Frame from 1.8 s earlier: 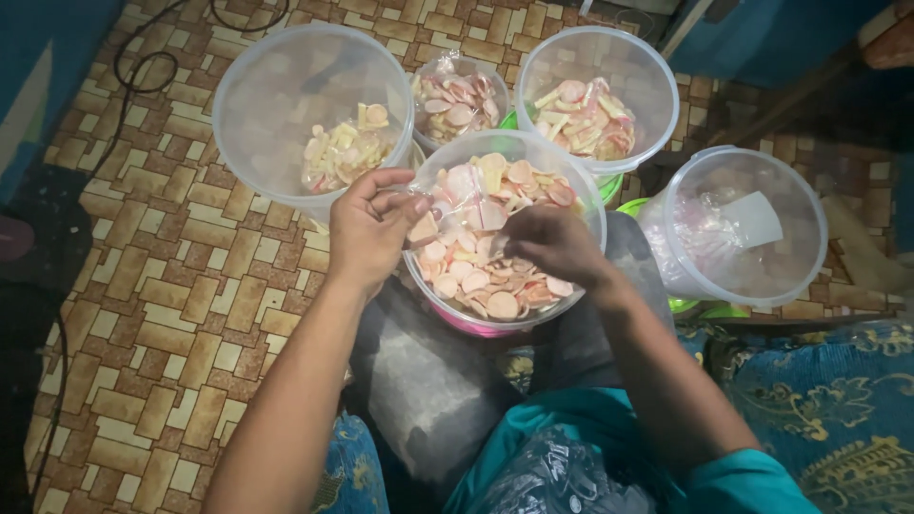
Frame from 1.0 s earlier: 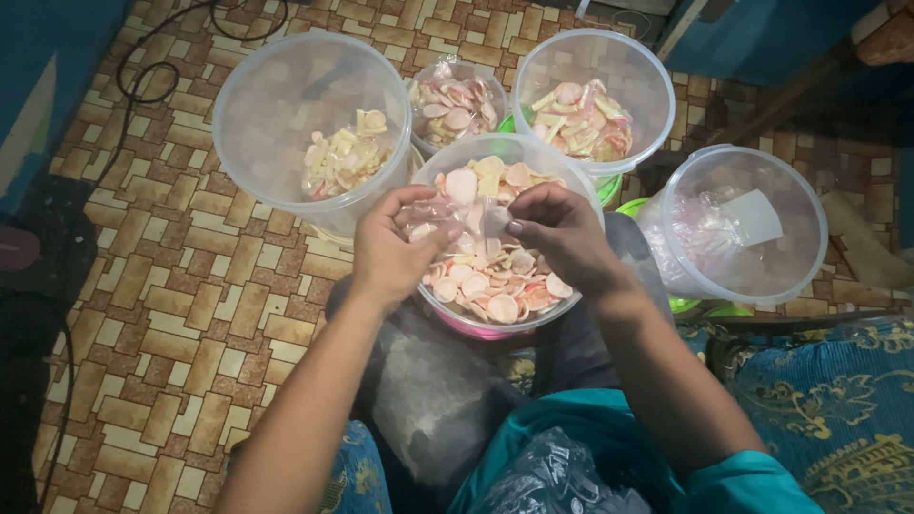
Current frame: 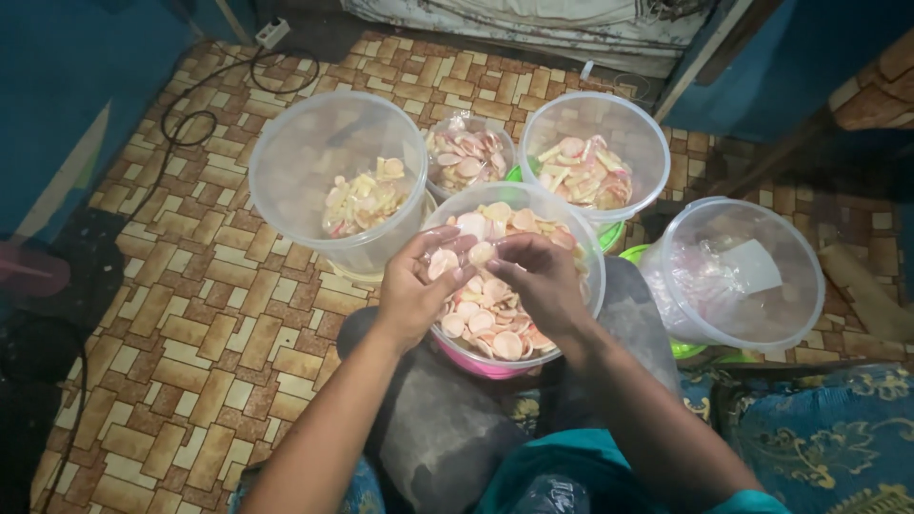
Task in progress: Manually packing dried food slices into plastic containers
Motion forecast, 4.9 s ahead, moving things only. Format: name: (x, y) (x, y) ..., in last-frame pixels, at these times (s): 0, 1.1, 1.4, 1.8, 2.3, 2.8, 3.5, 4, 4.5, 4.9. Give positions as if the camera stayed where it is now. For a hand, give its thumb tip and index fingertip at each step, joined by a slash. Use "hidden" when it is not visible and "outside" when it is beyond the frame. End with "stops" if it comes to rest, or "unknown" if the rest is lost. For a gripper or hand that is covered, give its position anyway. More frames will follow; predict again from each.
small clear plastic zip bag: (457, 260) (465, 261) (464, 265) (463, 264) (439, 254) (447, 256) (456, 260) (470, 267) (463, 272) (464, 276)
round pale pink dried slice: (481, 254) (469, 262) (460, 271) hidden hidden hidden hidden hidden hidden hidden
pale yellow dried stick: hidden hidden hidden hidden hidden hidden (517, 263) (503, 254) (478, 264) (473, 263)
left hand: (469, 272)/(458, 231) (451, 258)/(463, 237) (451, 251)/(465, 248) (451, 246)/(459, 231) (440, 251)/(432, 227) (423, 241)/(428, 227) (437, 247)/(437, 225) (452, 257)/(455, 235) (475, 275)/(466, 252) (477, 281)/(468, 243)
right hand: (486, 261)/(496, 244) (477, 272)/(484, 254) (479, 273)/(477, 267) (478, 271)/(473, 272) (528, 293)/(515, 285) (518, 294)/(511, 289) (520, 260)/(518, 244) (501, 257)/(509, 250) (483, 269)/(491, 254) (487, 266)/(491, 254)

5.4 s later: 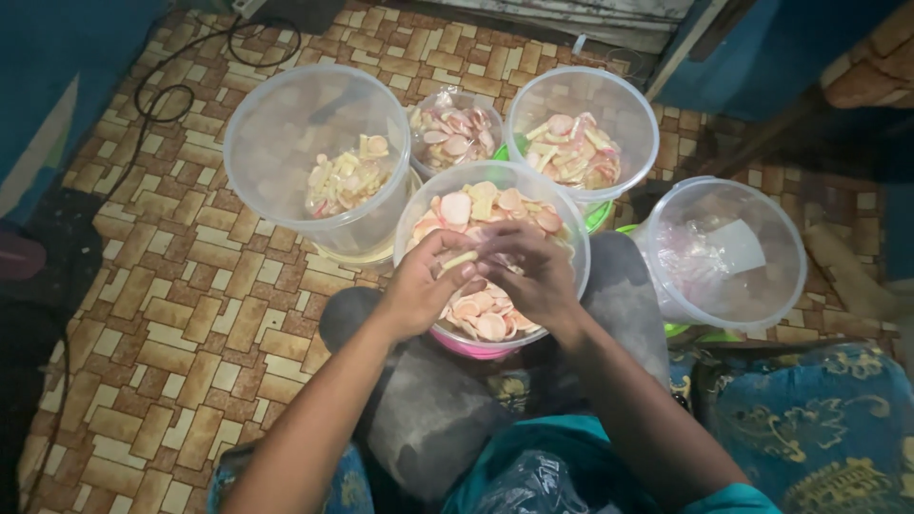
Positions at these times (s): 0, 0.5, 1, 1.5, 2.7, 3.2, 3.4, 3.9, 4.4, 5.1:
small clear plastic zip bag: (464, 266) (458, 266) (458, 247) (465, 257) (456, 249) (458, 250) (459, 255) (455, 269) (455, 268) (465, 271)
pale yellow dried stick: hidden hidden hidden hidden (506, 229) (497, 234) (480, 230) hidden hidden (468, 244)
left hand: (472, 267)/(472, 243) (456, 240)/(463, 234) (445, 245)/(447, 224) (453, 256)/(449, 238) (427, 240)/(414, 214) (432, 248)/(431, 223) (449, 251)/(439, 222) (458, 250)/(453, 236) (460, 248)/(454, 225) (459, 252)/(456, 236)
right hand: (478, 268)/(480, 248) (477, 258)/(472, 259) (481, 241)/(474, 232) (475, 243)/(475, 240) (510, 239)/(514, 218) (497, 244)/(501, 226) (488, 244)/(494, 226) (471, 248)/(480, 236) (470, 258)/(480, 244) (479, 253)/(487, 231)

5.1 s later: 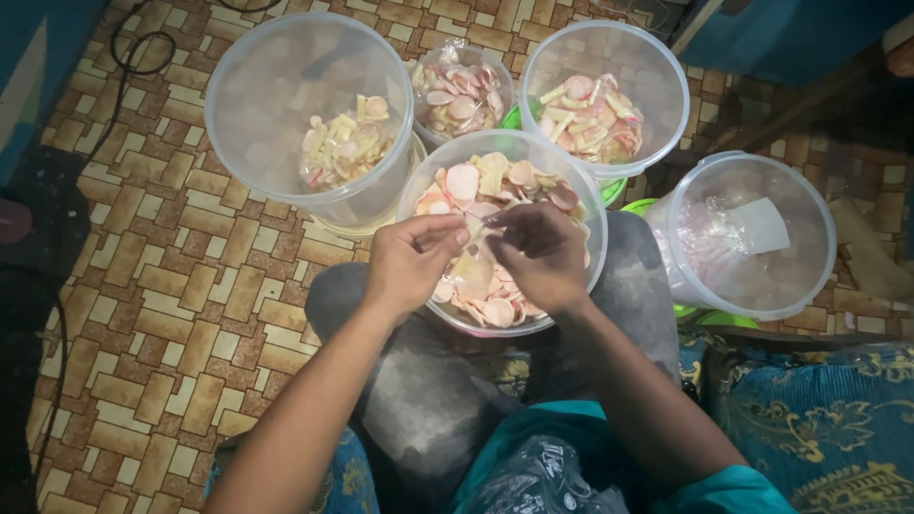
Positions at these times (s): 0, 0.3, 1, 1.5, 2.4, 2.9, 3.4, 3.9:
pale yellow dried stick: (476, 228) (472, 232) (465, 239) (466, 237) (451, 264) (449, 259) hidden hidden
left hand: (465, 235)/(462, 217) (457, 229)/(458, 203) (464, 255)/(460, 212) (460, 242)/(465, 201) (449, 235)/(463, 199) (446, 226)/(453, 188) (465, 239)/(460, 220) (465, 236)/(456, 208)
right hand: (488, 238)/(497, 214) (475, 238)/(495, 224) (476, 243)/(499, 226) (478, 247)/(497, 218) (472, 256)/(477, 220) (471, 255)/(480, 226) (489, 237)/(502, 211) (495, 238)/(492, 213)

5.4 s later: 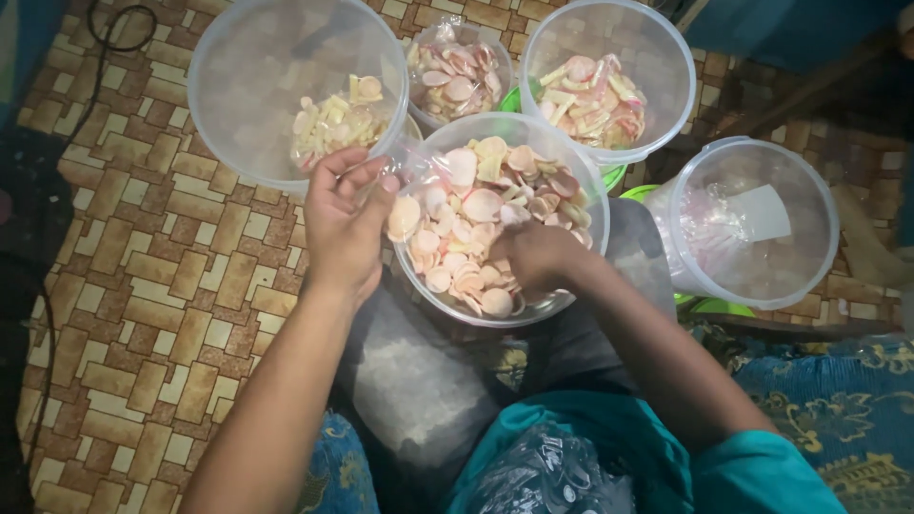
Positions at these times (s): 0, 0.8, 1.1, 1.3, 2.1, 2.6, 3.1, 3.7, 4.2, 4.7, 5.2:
small clear plastic zip bag: (410, 193) (411, 200) (407, 193) (409, 195) (414, 195) (415, 197) (411, 195) (412, 192) (410, 193) (431, 202) (430, 204)
pale yellow dried stick: hidden hidden (373, 197) (376, 197) (381, 197) (382, 198) (378, 196) (378, 197) (380, 196) (397, 205) (398, 208)
left hand: (393, 177)/(360, 153) (399, 185)/(372, 159) (397, 184)/(366, 156) (402, 182)/(370, 153) (408, 197)/(377, 157) (407, 195)/(380, 160) (402, 192)/(378, 162) (402, 194)/(378, 165) (404, 194)/(381, 162) (427, 209)/(408, 172) (425, 206)/(406, 173)
right hand: (513, 267)/(502, 263) (524, 244)/(491, 221) (493, 256)/(487, 222) (514, 245)/(501, 209) (497, 207)/(496, 205) (497, 213)/(487, 190) (515, 178)/(507, 168) (500, 190)/(486, 176) (503, 198)/(493, 184) (485, 198)/(486, 170) (485, 195)/(491, 168)

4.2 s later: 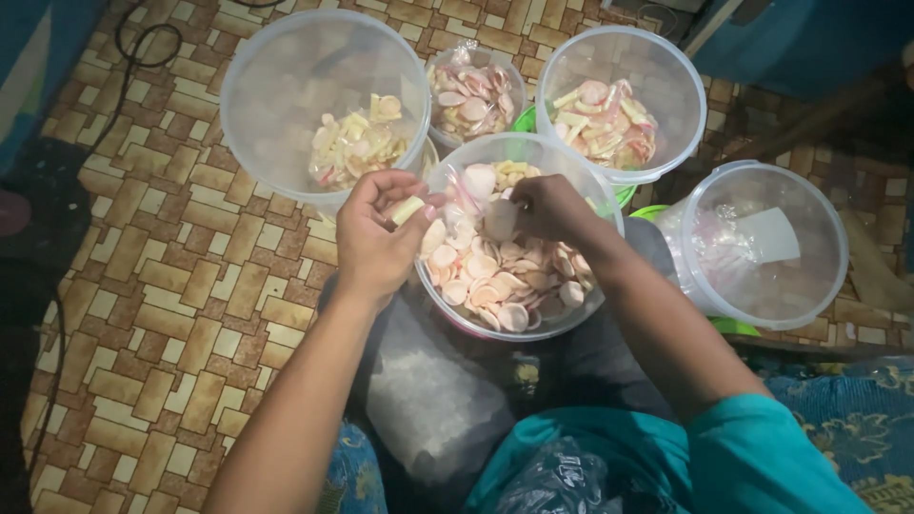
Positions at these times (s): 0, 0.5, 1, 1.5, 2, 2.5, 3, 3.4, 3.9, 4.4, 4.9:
small clear plastic zip bag: (436, 207) (456, 217) (455, 218) (445, 215) (440, 211) (441, 211) (449, 219) (453, 219) (455, 224) (456, 228) (456, 237)
pale yellow dried stick: (407, 210) (424, 219) (424, 221) (415, 217) (409, 215) (410, 213) (417, 219) (423, 221) (424, 229) hidden hidden
left hand: (430, 208)/(409, 177) (452, 223)/(435, 187) (450, 220)/(433, 188) (442, 214)/(430, 189) (430, 211)/(418, 186) (435, 211)/(419, 183) (445, 219)/(431, 190) (445, 222)/(437, 193) (456, 225)/(441, 192) (453, 210)/(445, 189) (445, 203)/(445, 194)
right hand: (518, 215)/(508, 201) (508, 213)/(510, 186) (508, 210)/(514, 185) (529, 206)/(523, 186) (524, 212)/(518, 179) (489, 268)/(486, 261) (502, 201)/(509, 182) (507, 208)/(504, 190) (495, 212)/(494, 195) (477, 228)/(483, 197) (475, 234)/(478, 218)

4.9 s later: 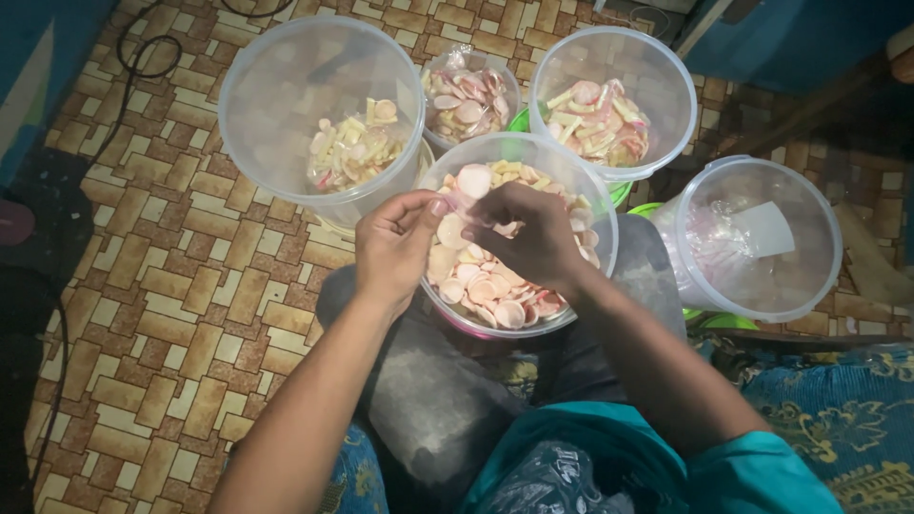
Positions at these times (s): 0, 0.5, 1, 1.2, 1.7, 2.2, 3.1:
round whitish dried slice: hidden hidden hidden (502, 229) (490, 208) (483, 208) (482, 211)
left hand: (438, 199)/(438, 191) (452, 211)/(454, 203) (429, 205)/(415, 184) (436, 219)/(422, 182) (448, 227)/(437, 189) (451, 227)/(448, 193) (465, 240)/(462, 202)
right hand: (468, 230)/(470, 213) (464, 239)/(469, 235) (508, 271)/(512, 268) (536, 235)/(514, 226) (509, 201)/(499, 187) (500, 201)/(500, 187) (496, 197)/(500, 190)

